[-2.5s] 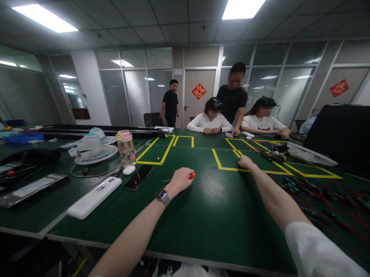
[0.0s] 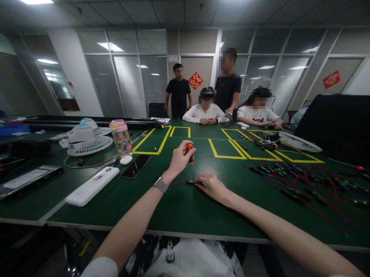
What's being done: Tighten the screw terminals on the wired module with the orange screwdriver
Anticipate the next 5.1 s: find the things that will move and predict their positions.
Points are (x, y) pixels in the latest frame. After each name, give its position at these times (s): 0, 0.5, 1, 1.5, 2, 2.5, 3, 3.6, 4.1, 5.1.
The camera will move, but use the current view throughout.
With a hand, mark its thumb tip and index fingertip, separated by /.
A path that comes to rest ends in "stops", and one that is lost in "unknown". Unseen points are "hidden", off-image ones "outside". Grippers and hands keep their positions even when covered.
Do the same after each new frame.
left hand: (195, 149)/(193, 145) (198, 148)/(199, 147) (202, 153)/(202, 148) (201, 150)/(205, 149) (197, 149)/(203, 146) (198, 150)/(200, 148) (197, 149)/(200, 148) (198, 149)/(204, 144) stops

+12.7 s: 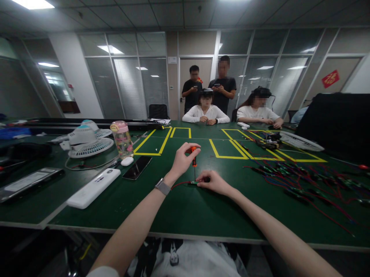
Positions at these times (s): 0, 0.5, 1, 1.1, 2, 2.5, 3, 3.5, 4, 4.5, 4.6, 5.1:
left hand: (199, 150)/(201, 148) (194, 147)/(199, 145) (188, 146)/(193, 144) (188, 147)/(193, 145) (199, 151)/(201, 148) (203, 154)/(205, 149) (204, 154)/(205, 148) (203, 152)/(203, 147) stops

